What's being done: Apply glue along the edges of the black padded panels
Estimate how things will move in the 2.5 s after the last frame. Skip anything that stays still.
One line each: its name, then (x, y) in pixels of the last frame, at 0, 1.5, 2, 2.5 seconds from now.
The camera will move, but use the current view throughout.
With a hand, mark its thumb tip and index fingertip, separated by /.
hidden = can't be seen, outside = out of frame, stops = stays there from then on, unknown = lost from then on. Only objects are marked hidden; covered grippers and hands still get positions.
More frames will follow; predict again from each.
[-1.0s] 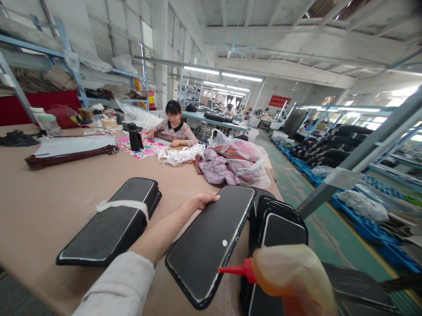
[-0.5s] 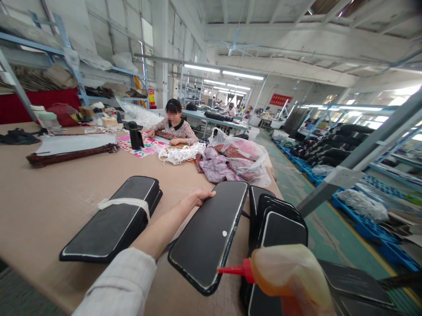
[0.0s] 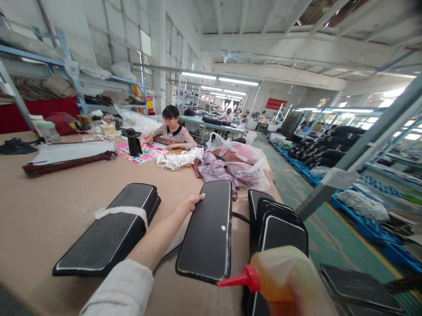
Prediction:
glue squeeze bottle with red nozzle: (278, 274) (270, 244) hidden hidden
black padded panel with white dot: (208, 230) (221, 225) (231, 233) (243, 244)
left hand: (207, 195)/(208, 199) (214, 205)/(223, 198) (223, 210)/(232, 202) (232, 219)/(241, 209)
right hand: (293, 267)/(283, 258) (283, 239)/(283, 229) unknown

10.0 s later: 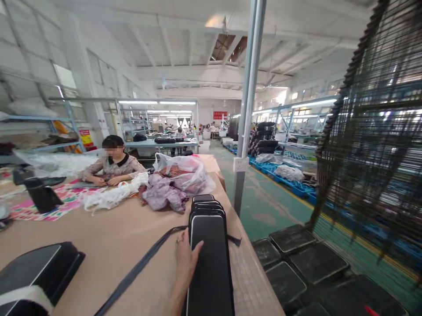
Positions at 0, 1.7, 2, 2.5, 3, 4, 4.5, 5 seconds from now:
glue squeeze bottle with red nozzle: hidden (299, 230) (325, 209) (342, 212) (297, 226) (269, 216) (272, 218) (274, 218)
black padded panel: (210, 268) (243, 306) (199, 302) (195, 298) (212, 298) (205, 277) (205, 277) (202, 272)
left hand: (198, 241)/(190, 230) (232, 295)/(237, 301) (228, 270)/(234, 285) (240, 280)/(247, 286) (264, 292)/(258, 294) (243, 270)/(246, 273) (245, 268)/(246, 273) (241, 257)/(238, 263)

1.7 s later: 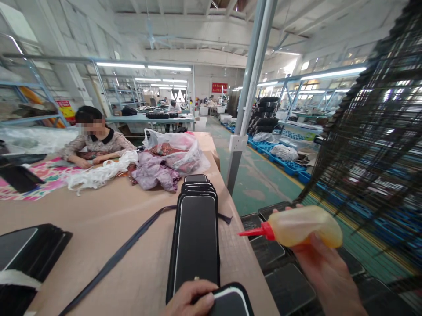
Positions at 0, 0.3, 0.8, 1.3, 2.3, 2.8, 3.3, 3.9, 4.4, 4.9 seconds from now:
glue squeeze bottle with red nozzle: (300, 226) (350, 213) outside (316, 245) (270, 219) (274, 222) (277, 222) (285, 218) (278, 210) (273, 214)
black padded panel: (226, 305) outside outside outside (176, 303) (175, 305) (172, 296) (164, 280) (159, 281) (163, 285)
left hand: (215, 297)/(220, 296) (210, 283)/(217, 296) outside outside (229, 292)/(233, 293) (232, 292)/(232, 294) (227, 280)/(224, 274) (204, 238)/(204, 238) (195, 230)/(194, 233) (193, 228)/(193, 231)
right hand: (312, 227)/(306, 208) (370, 220)/(344, 187) unknown

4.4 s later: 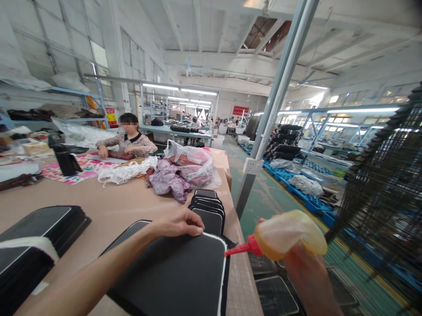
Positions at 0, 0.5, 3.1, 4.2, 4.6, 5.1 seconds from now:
glue squeeze bottle with red nozzle: (286, 235) (282, 239) hidden (272, 244) (269, 245) (269, 250)
black padded panel: (168, 272) (170, 278) (174, 272) (179, 269) (178, 270) (178, 276)
left hand: (205, 235)/(202, 239) (203, 233)/(201, 238) (189, 217)/(184, 224) (186, 221)/(182, 228) stops
right hand: (292, 237)/(286, 214) (286, 240)/(277, 215) unknown

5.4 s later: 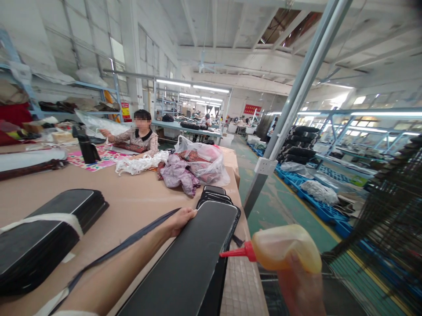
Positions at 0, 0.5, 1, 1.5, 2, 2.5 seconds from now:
glue squeeze bottle with red nozzle: (282, 248) (281, 258) (286, 268) (295, 285) (290, 296) (241, 288)
black padded panel: (191, 262) (189, 264) (189, 271) (193, 281) (183, 284) (159, 273)
left hand: (203, 213)/(198, 221) (200, 214)/(196, 220) (201, 217)/(198, 223) (204, 223)/(200, 227) (194, 223)/(191, 228) (173, 217)/(170, 220)
right hand: (288, 249)/(288, 242) (287, 259)/(288, 245) (290, 272)/(291, 252) (304, 291)/(298, 262) (297, 300)/(293, 281) (244, 292)/(247, 273)

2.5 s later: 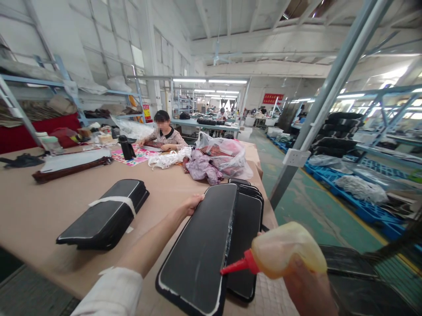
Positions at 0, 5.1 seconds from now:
black padded panel: (204, 241) (191, 218)
left hand: (210, 200)/(207, 202) (199, 203)/(209, 197)

